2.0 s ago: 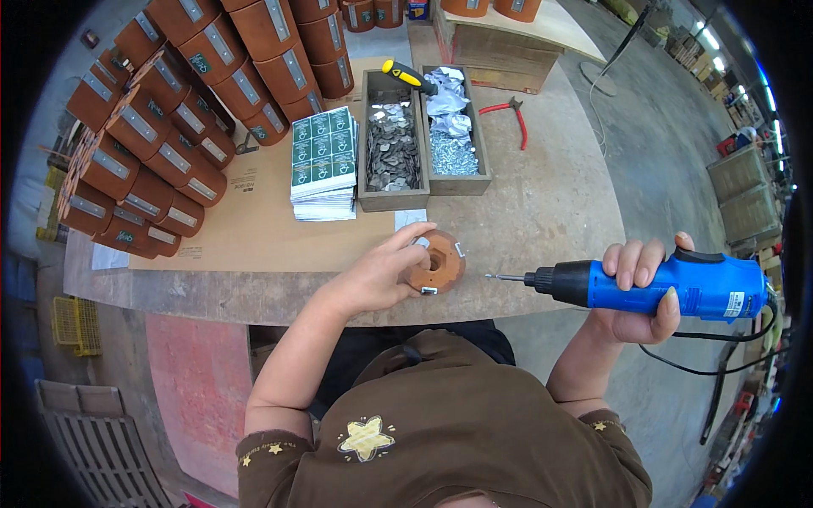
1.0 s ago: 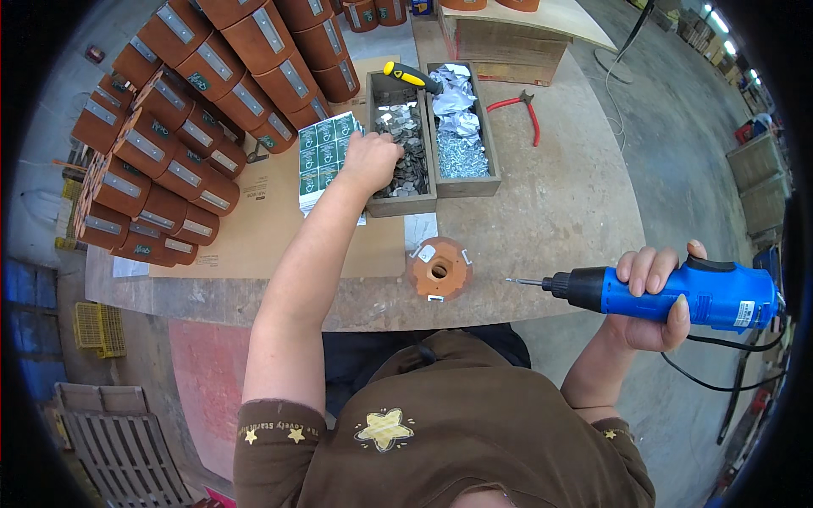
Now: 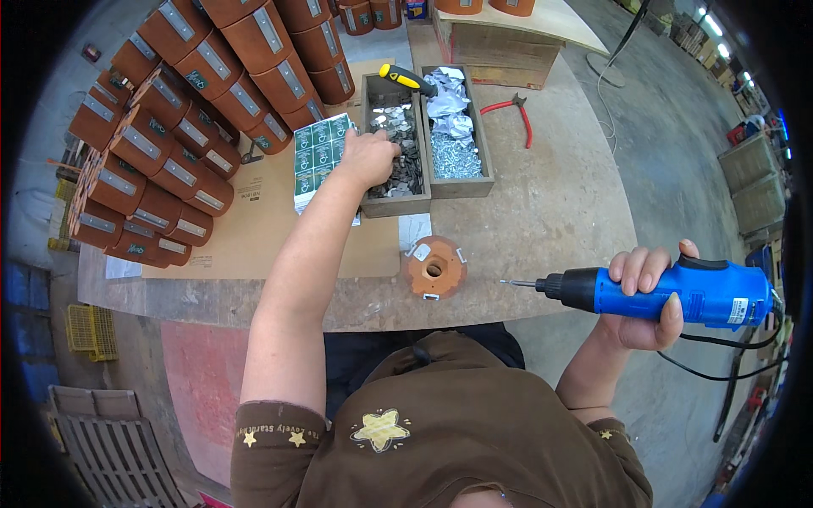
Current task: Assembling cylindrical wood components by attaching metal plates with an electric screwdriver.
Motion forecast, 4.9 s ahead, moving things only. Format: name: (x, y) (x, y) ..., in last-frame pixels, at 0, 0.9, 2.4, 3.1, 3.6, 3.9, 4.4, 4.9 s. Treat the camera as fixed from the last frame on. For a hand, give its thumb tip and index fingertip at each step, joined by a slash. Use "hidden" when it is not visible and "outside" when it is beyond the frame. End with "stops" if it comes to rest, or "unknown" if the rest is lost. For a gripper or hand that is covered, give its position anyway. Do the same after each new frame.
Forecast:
blue electric screwdriver: (662, 292) (664, 297) (643, 294) (642, 294) (640, 296) (638, 295) (620, 300) (601, 296)
brown wooden cylinder: (434, 268) (434, 268) (434, 268) (437, 268) (439, 266) (441, 269) (447, 275) (449, 276)
small metal plate: hidden hidden (431, 282) (431, 294) (433, 295) (436, 299) (452, 304) (453, 306)
small silver screw: (503, 282) (500, 285) (474, 294) (473, 296) (471, 296) (468, 298) (452, 307) (438, 310)
left hand: (384, 161)/(394, 158) (384, 166)/(383, 164) (425, 295)/(425, 290) (425, 309)/(434, 282) (425, 304)/(430, 287) (430, 302)/(433, 288) (452, 314)/(445, 295) (452, 313)/(444, 297)
right hand: (676, 306)/(691, 232) (674, 309)/(689, 233) (660, 309)/(672, 224) (657, 309)/(670, 223) (654, 310)/(669, 225) (650, 309)/(663, 222) (624, 315)/(639, 226) (584, 314)/(606, 219)

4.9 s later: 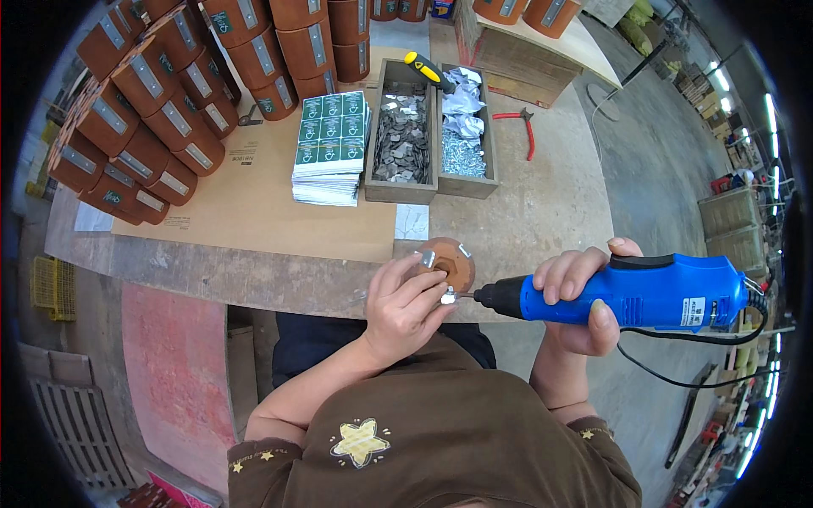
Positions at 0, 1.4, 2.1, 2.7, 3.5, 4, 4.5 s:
blue electric screwdriver: (615, 295) (607, 292) (602, 308) (601, 285) (598, 276) (580, 272) (561, 273)
right hand: (601, 309)/(622, 229) (518, 316)/(552, 225) (515, 321)/(557, 243) (515, 306)/(550, 224) (497, 299)/(528, 223) (496, 298)/(528, 211) (482, 309)/(510, 221)

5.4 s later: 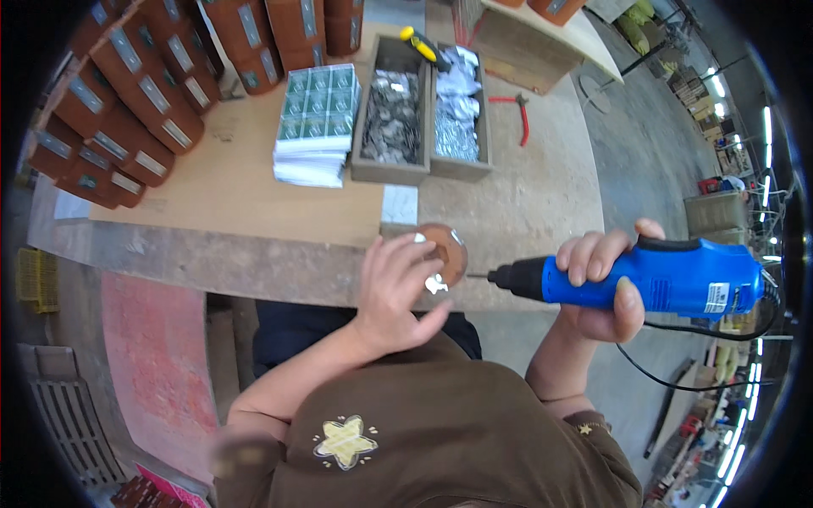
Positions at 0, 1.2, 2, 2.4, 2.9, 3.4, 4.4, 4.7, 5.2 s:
blue electric screwdriver: (631, 279) (642, 285) (652, 296) (650, 298) (659, 312) (642, 313) (645, 351) (641, 346) (643, 321)
brown wooden cylinder: (436, 255) (419, 255) stops
small metal plate: (433, 284) (443, 244) stops
small silver screw: hidden hidden hidden hidden hidden (440, 268) (447, 310) (452, 313) (474, 282)
left hand: (438, 300)/(435, 269) (398, 277)/(423, 248) (438, 144)/(438, 147) (456, 145)/(458, 146) (472, 252)/(478, 232) (432, 276)/(435, 269) (441, 312)/(438, 309) (445, 317)/(446, 309) (419, 296)/(421, 258)
right hand: (625, 292)/(645, 206) (625, 289)/(639, 232) (635, 295)/(649, 254) (642, 301)/(654, 255) (670, 320)/(689, 259) (664, 334)/(692, 249) (629, 398)/(687, 316) (630, 388)/(684, 300) (647, 349)/(686, 264)

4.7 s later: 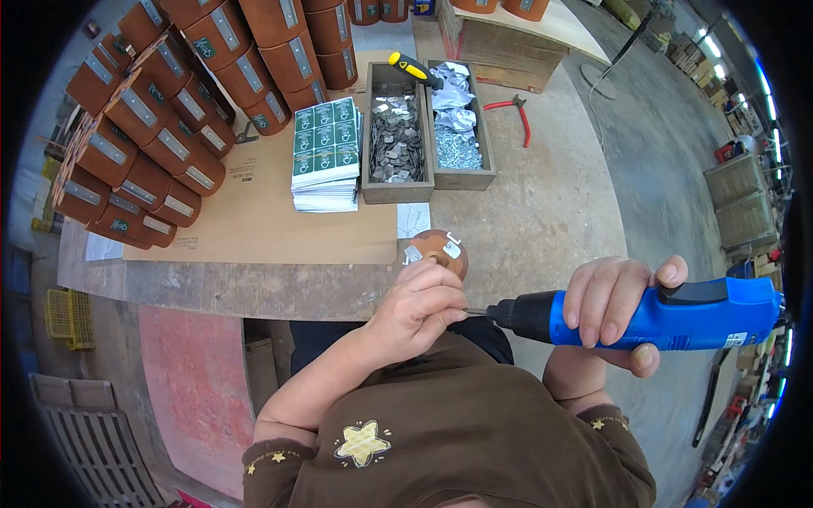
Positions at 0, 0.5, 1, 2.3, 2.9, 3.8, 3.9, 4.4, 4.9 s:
blue electric screwdriver: (642, 317) (644, 293) (649, 291) hidden (663, 319) (664, 296) (661, 297) (656, 307) (639, 301)
small silver screw: (464, 310) (470, 275) (478, 273) hidden (501, 293) (504, 280) (501, 283) (495, 289) (473, 291)
left hand: (458, 314)/(457, 307) (436, 299)/(432, 262) (425, 299)/(426, 269) (384, 148)/(392, 145) (385, 153)/(390, 144) (381, 151)/(391, 147) (383, 152)/(389, 148) (391, 146)/(395, 141) (408, 238)/(407, 230)
right hand: (637, 364)/(680, 263) (653, 322)/(683, 227) (654, 319)/(685, 226) unknown

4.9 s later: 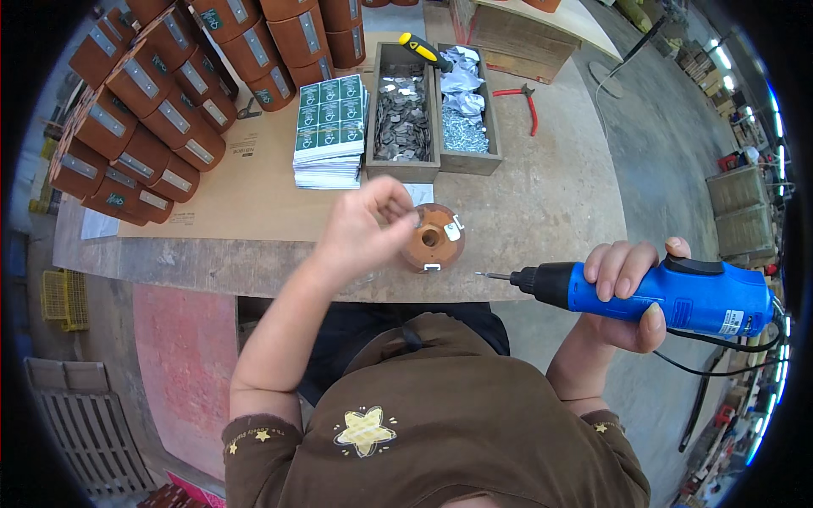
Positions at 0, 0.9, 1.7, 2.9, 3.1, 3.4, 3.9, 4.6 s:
blue electric screwdriver: (649, 293) (636, 282) (605, 256) (584, 241) (585, 241) (584, 239) (583, 231) (568, 211)
small silver screw: (480, 273) (462, 276) (426, 262) hidden hidden hidden hidden hidden
left hand: (411, 218)/(410, 210) (423, 276)/(427, 246) (432, 277)/(428, 258) (433, 275)/(428, 258) (434, 276)/(429, 258) (433, 276)/(428, 258) (435, 269)/(429, 257) (432, 263)/(432, 259)
right hand: (656, 318)/(683, 225) (644, 305)/(664, 210) (582, 272)/(604, 174) (508, 266)/(544, 155) (510, 267)/(548, 157) (511, 265)/(547, 159) (503, 258)/(539, 153) (483, 240)/(512, 145)

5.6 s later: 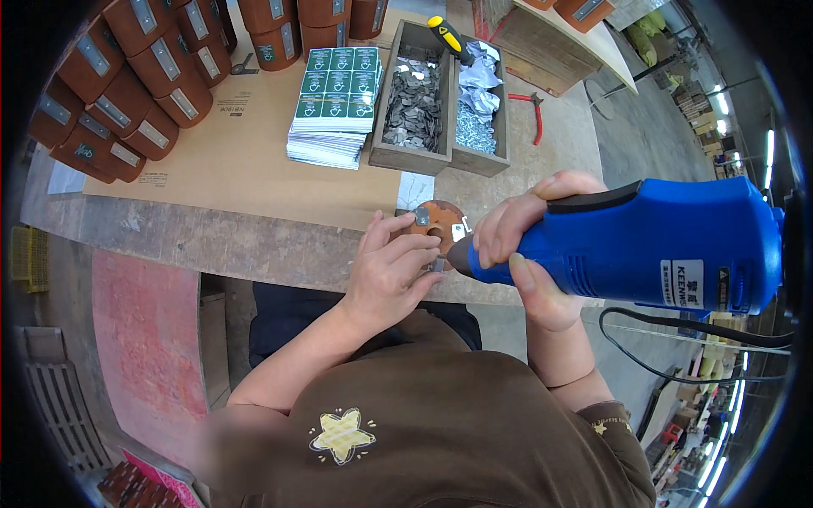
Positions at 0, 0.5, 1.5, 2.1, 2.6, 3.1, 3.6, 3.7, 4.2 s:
blue electric screwdriver: (616, 248) (611, 246) (587, 250) (545, 245) stops
left hand: (433, 276)/(432, 256) (434, 275)/(433, 257) (425, 269)/(433, 250) (423, 280)/(433, 256) (427, 281)/(418, 238) (417, 272)/(401, 222) (419, 271)/(429, 227) (419, 270)/(429, 227) (420, 273)/(425, 233)
right hand: (499, 258)/(537, 182) (492, 262)/(520, 179) (599, 239)/(593, 215) (552, 232)/(544, 221) stops

